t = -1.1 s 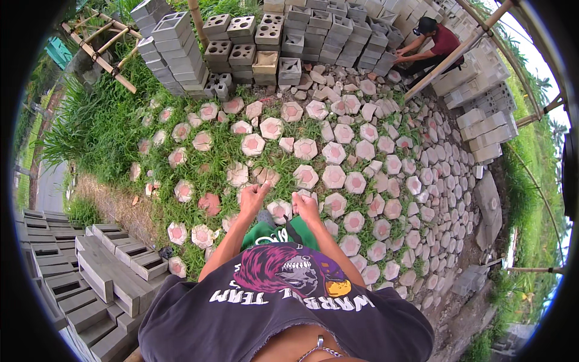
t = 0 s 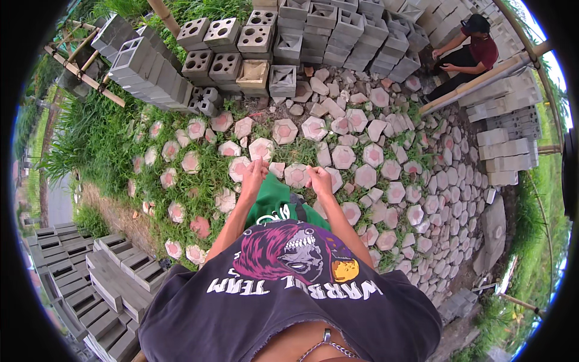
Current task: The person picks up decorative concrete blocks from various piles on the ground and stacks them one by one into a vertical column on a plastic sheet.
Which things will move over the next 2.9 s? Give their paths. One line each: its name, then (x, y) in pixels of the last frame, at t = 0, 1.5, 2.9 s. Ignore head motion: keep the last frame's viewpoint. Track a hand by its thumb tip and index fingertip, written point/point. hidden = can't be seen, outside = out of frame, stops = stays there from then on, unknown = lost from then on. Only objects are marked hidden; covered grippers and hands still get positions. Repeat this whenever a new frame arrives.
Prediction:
left hand: (257, 156)/(267, 167) (290, 45)/(290, 54) (289, 12)/(283, 27)
right hand: (307, 167)/(308, 173) (327, 47)/(327, 52) (303, 14)/(309, 13)

